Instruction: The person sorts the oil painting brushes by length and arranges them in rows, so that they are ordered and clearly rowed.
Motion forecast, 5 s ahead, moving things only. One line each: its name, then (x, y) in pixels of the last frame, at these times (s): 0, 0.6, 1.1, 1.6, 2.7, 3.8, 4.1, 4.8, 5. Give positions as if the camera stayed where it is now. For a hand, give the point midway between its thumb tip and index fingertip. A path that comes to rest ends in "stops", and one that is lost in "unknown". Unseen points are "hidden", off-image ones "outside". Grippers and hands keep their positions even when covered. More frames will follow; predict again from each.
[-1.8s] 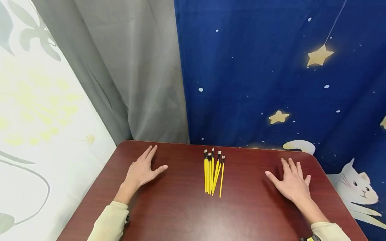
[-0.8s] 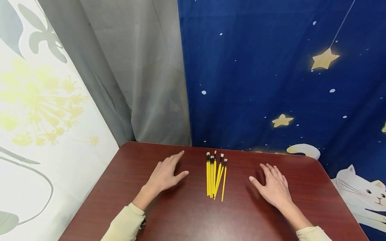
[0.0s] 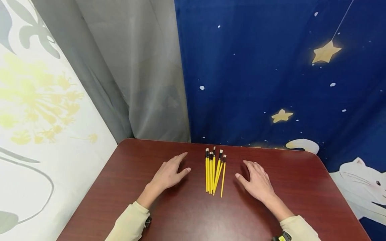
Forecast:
left hand: (185, 161) (196, 164) (208, 168) (210, 166) (210, 168) (210, 169) (210, 169) (208, 169) (205, 168)
right hand: (237, 168) (224, 169) (218, 165) stops

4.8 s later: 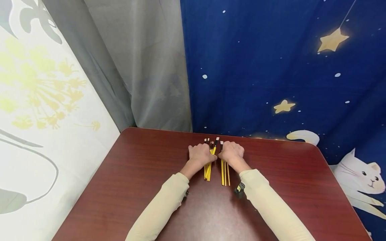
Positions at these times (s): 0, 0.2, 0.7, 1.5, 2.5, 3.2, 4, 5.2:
long yellow paintbrush: (212, 159) (210, 157) (205, 154) (197, 147) (181, 146) (178, 149) stops
long wide-tipped yellow paintbrush: (224, 163) (223, 164) (221, 163) (216, 157) (196, 151) (191, 152) (185, 152) (187, 151)
left hand: (209, 158) (206, 158) (201, 155) (194, 148) (178, 147) (174, 150) (174, 151) (178, 146)
right hand: (219, 154) (219, 155) (218, 157) (214, 152) (196, 146) (190, 146) (185, 148) (187, 144)

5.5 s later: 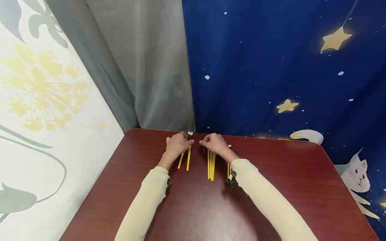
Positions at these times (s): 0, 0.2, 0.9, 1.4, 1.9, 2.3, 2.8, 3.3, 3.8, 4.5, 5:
left hand: (186, 141) (192, 143) (203, 160) (202, 162) (203, 163) (203, 163) (203, 162) (203, 162) (203, 162) (201, 159) (196, 160)
right hand: (198, 144) (203, 147) (209, 152) (210, 154) (211, 154) (210, 153) (210, 152) (209, 153) (207, 154) (208, 151) (207, 151)

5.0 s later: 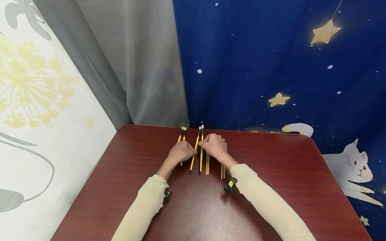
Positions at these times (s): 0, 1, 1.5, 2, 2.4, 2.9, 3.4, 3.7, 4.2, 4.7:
medium yellow paintbrush: (195, 150) (182, 157) (174, 163) (168, 174) (162, 181) (157, 186) (158, 186) (158, 187) (160, 187) (166, 187)
medium yellow paintbrush: (201, 149) (194, 161) (188, 172) (183, 182) (183, 187) (181, 191) (180, 191) (180, 191) (178, 190) (177, 190)
left hand: (189, 155) (178, 162) (168, 169) (160, 179) (154, 186) (149, 192) (151, 192) (151, 192) (153, 193) (158, 192)
right hand: (200, 145) (191, 157) (185, 167) (181, 177) (180, 182) (180, 187) (179, 187) (179, 187) (177, 187) (175, 187)

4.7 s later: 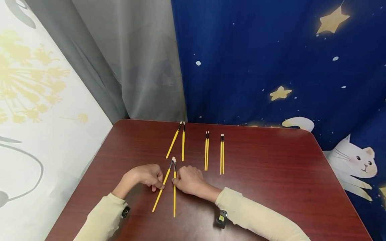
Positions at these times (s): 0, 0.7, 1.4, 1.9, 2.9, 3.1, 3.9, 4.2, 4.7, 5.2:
left hand: (156, 189) (157, 185) (161, 163) (174, 148) (199, 154) (199, 156) stops
right hand: (173, 184) (174, 181) (199, 165) (208, 157) (206, 148) stops

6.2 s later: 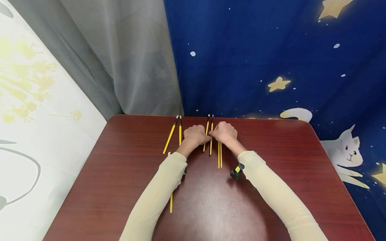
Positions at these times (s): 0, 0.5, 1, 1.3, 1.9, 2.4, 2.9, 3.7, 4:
left hand: (202, 139) (204, 140) (205, 141) (205, 142) (205, 141) (205, 141) (212, 145) (214, 149) (214, 150)
right hand: (209, 135) (211, 134) (212, 135) (212, 135) (212, 135) (215, 134) (220, 140) (220, 145) (221, 146)

